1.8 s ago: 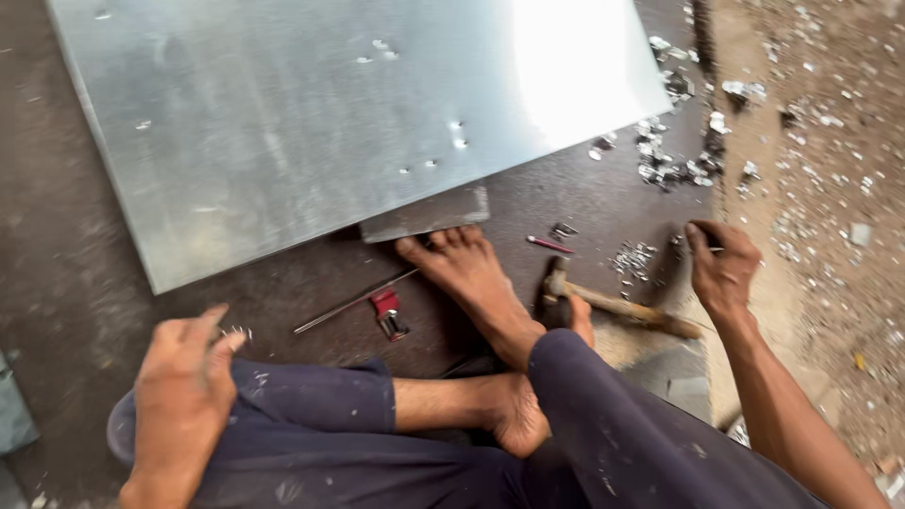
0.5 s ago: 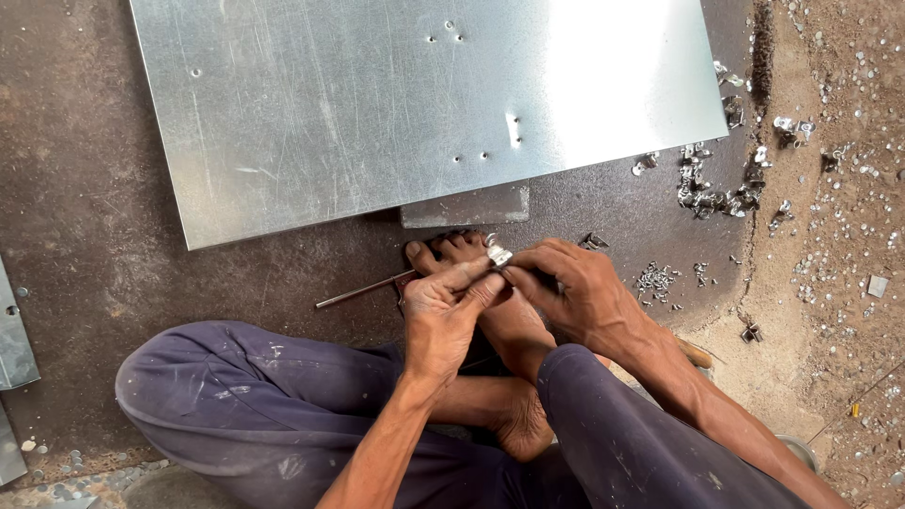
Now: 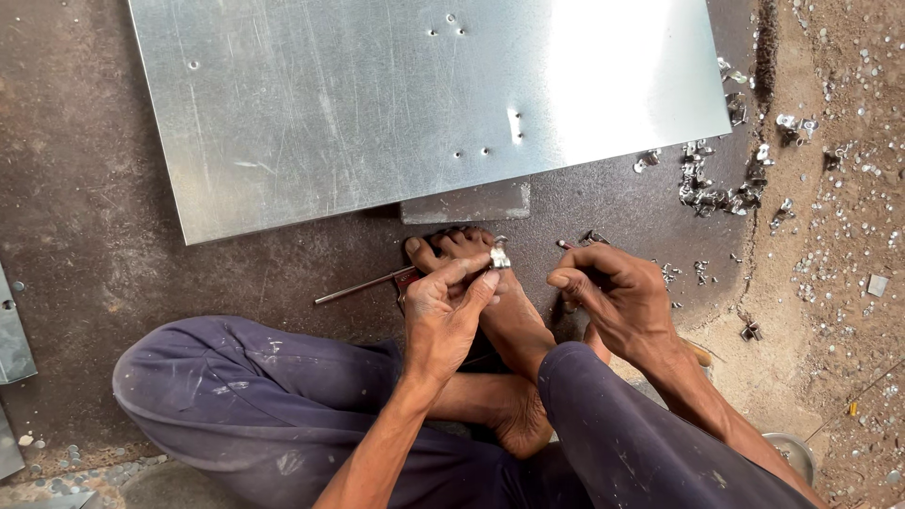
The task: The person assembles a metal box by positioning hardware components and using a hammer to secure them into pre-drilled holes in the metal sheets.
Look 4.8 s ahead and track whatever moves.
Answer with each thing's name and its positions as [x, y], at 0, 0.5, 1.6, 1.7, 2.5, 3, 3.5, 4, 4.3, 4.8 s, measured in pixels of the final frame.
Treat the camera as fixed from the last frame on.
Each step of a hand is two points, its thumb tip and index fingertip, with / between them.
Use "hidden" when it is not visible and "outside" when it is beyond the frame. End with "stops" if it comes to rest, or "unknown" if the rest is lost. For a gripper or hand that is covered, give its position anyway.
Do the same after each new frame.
galvanized sheet metal box lid: [424, 68] [424, 68] [424, 68] [424, 68] outside outside [335, 8] outside outside [334, 35]
rectangular steel anvil block: [465, 202] [465, 202] [465, 202] [465, 202] [465, 202] [462, 197] [459, 193] [456, 189] [463, 155] hidden
small silver latch fitting: [499, 256] [509, 263] [472, 141] [466, 140] [461, 156] hidden hidden hidden hidden hidden
left hand: [495, 279]/[494, 258] [502, 281]/[500, 258] [455, 135]/[445, 130] [458, 134]/[444, 127] [191, 211]/[202, 186] [470, 118]/[537, 103] [392, 188]/[408, 164] [384, 101]/[393, 104] [365, 38]/[378, 41] [432, 208]/[437, 193]
right hand: [555, 277]/[555, 270] [545, 269]/[541, 253] [496, 129]/[489, 101] [493, 145]/[476, 99] [461, 182]/[467, 138] outside [535, 150]/[465, 134] [467, 236]/[489, 130] [418, 154]/[474, 103] [566, 151]/[575, 146]

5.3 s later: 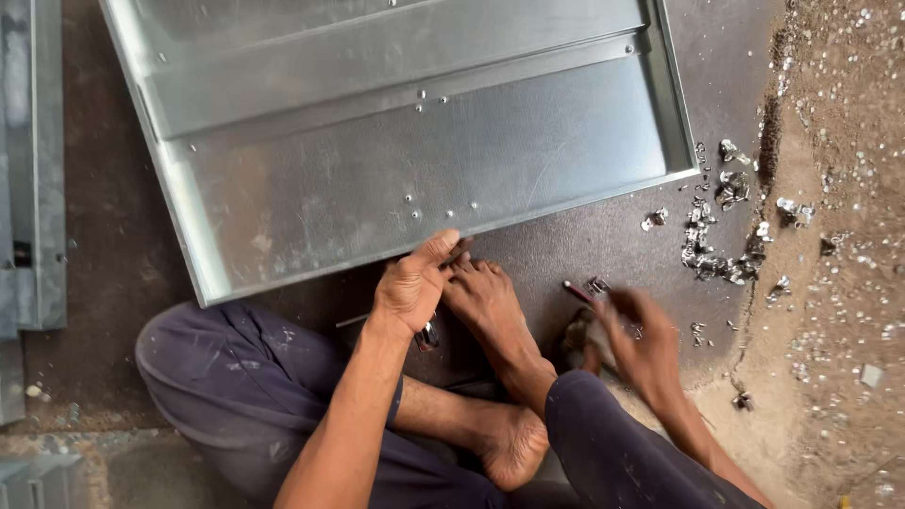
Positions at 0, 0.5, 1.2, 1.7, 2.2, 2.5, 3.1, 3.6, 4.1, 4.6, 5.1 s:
galvanized sheet metal box lid: [396, 99] [396, 103] [404, 106] [404, 107] [419, 80] [442, 59] [464, 58] [481, 69] [494, 60] outside outside
wooden-handled hammer: [580, 339] [609, 341] [541, 260] [533, 269] [612, 189] [637, 102] [624, 135] [564, 245] [605, 256] [758, 346] [758, 346]
left hand: [447, 244]/[450, 236] [450, 248]/[445, 232] [458, 254]/[451, 238] [458, 255]/[436, 238] [443, 242]/[448, 225] [468, 193]/[453, 210] [494, 198]/[473, 216] [473, 214]/[461, 198] [440, 176]/[456, 200] outside outside
right hand: [599, 312]/[612, 290] [633, 403]/[635, 382] [571, 315]/[581, 335] [596, 330]/[592, 319] [609, 265]/[603, 272] [591, 180]/[617, 177] [598, 191]/[620, 180] [571, 312]/[584, 327] [630, 304]/[648, 287] [538, 153]/[533, 138] outside

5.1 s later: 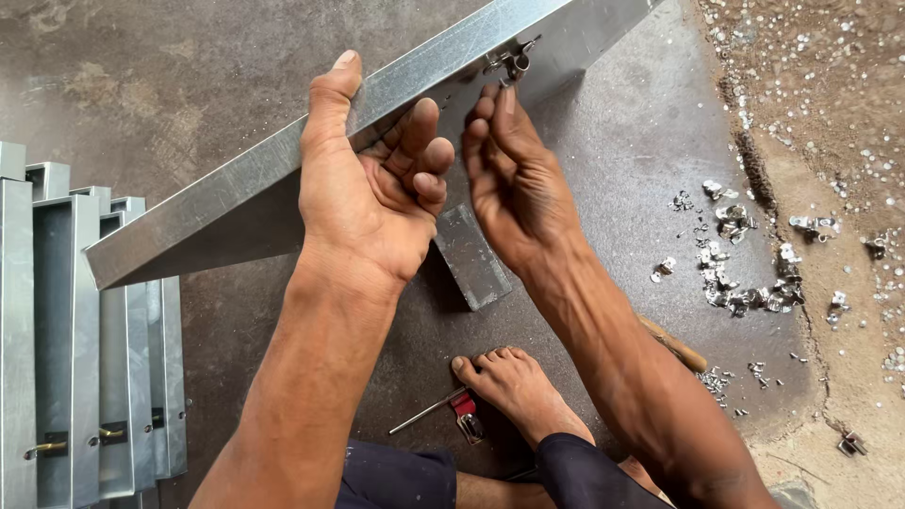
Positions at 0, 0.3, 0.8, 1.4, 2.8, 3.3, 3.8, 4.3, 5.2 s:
galvanized sheet metal box lid: [389, 141] [390, 147] [456, 201] [421, 180] [416, 182] [320, 136] [361, 146] [427, 198] [430, 177]
small silver latch fitting: [515, 62] [516, 71] hidden hidden hidden [473, 38] [497, 41] hidden hidden
left hand: [338, 64]/[405, 103] [354, 86]/[425, 119] [455, 276]/[482, 268] [441, 302]/[432, 282] [373, 258]/[396, 257] [264, 63]/[358, 102] [325, 81]/[397, 106] [427, 220]/[468, 205] [446, 265]/[440, 258]
right hand: [510, 100]/[494, 92] [504, 98]/[486, 103] [595, 248]/[571, 247] [521, 257]/[508, 266] [493, 274]/[495, 261] [502, 110]/[490, 86] [490, 73]/[479, 76] [567, 168]/[558, 168] [522, 213]/[514, 232]

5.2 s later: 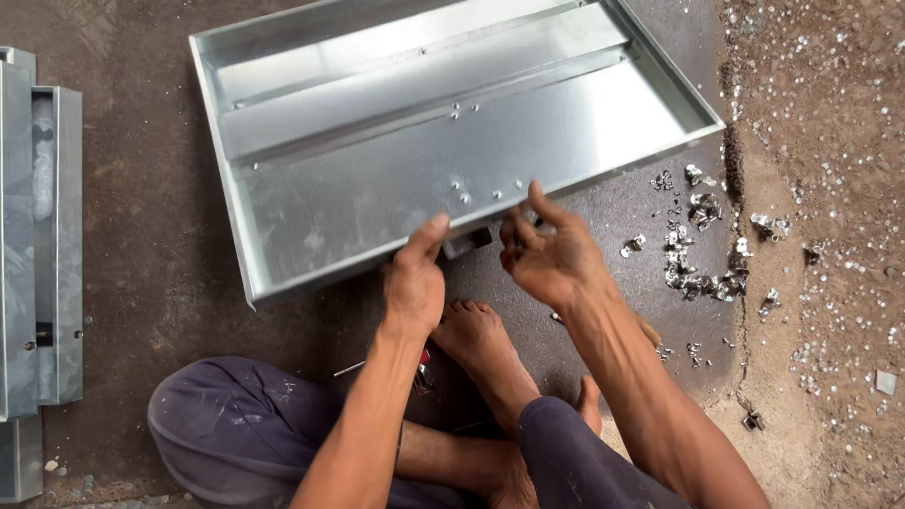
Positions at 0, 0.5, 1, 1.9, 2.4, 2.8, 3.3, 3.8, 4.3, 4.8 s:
galvanized sheet metal box lid: [438, 120] [432, 122] [431, 126] [452, 134] [432, 126] [432, 135] [434, 124] [457, 139] stops
wooden-handled hammer: [648, 334] [648, 334] [648, 334] [605, 269] [566, 272] [572, 262] [589, 261] [679, 287] [690, 258] [691, 258]
left hand: [441, 226]/[430, 215] [450, 272]/[436, 250] [450, 279]/[438, 252] [454, 261]/[438, 263] [447, 255]/[432, 262] [447, 263]/[430, 249] [439, 263]/[416, 236] [460, 260]/[462, 272] [625, 306]/[629, 307] [576, 302]/[575, 286]
right hand: [539, 183]/[520, 202] [533, 229]/[518, 236] [528, 232]/[524, 249] [626, 291]/[643, 293] [595, 335]/[586, 341] [591, 324]/[580, 340] [515, 321]/[518, 308] [681, 344]/[687, 363] [688, 334]/[699, 324] [689, 352]/[691, 344]

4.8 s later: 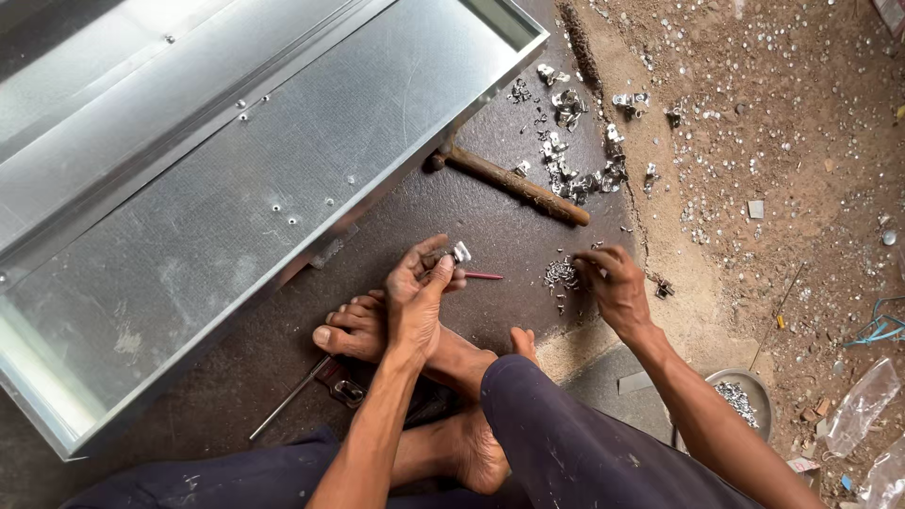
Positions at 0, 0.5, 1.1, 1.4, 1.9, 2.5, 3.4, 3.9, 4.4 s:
galvanized sheet metal box lid: [212, 148] [212, 148] [212, 148] [212, 148] [212, 148] [212, 148] outside [50, 13] [226, 113]
small silver latch catch: [460, 253] [452, 252] [451, 245] [451, 250] [455, 268] [426, 275] outside [94, 69] hidden
left hand: [451, 263]/[447, 245] [449, 265]/[447, 250] [454, 270]/[455, 252] [445, 264]/[448, 252] [444, 273]/[450, 258] [373, 285]/[359, 264] outside outside [283, 300]/[257, 302]
right hand: [580, 264]/[581, 255] [570, 262]/[570, 253] [467, 260]/[466, 252] [496, 248]/[490, 253] [469, 271]/[466, 259] [443, 281]/[433, 261] outside [116, 95]/[116, 44] [319, 186]/[323, 192]

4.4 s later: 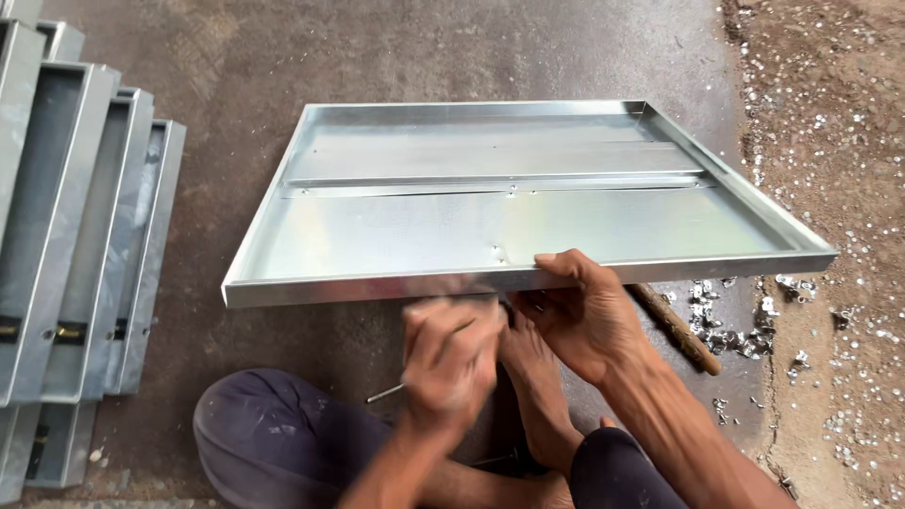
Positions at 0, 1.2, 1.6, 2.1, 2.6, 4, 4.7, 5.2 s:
galvanized sheet metal box lid: [502, 195] [460, 207] [464, 201] [473, 204] [474, 204] [468, 198] [526, 178] [503, 199]
wooden-handled hammer: [673, 328] [673, 328] [673, 328] [642, 311] [628, 334] [607, 371] [670, 363] [670, 363]
left hand: [501, 320]/[494, 312] [496, 338]/[504, 317] [497, 335]/[490, 321] [494, 339]/[488, 325] [488, 337]/[486, 321] [482, 325]/[486, 312] [472, 222]/[489, 226] [481, 296]/[478, 307]
right hand: [548, 258]/[544, 263] [588, 297]/[604, 298] [631, 305]/[653, 302] [658, 342]/[671, 319] [673, 428]/[666, 404] [639, 440]/[642, 425] [462, 278]/[469, 242] [513, 320]/[525, 273]

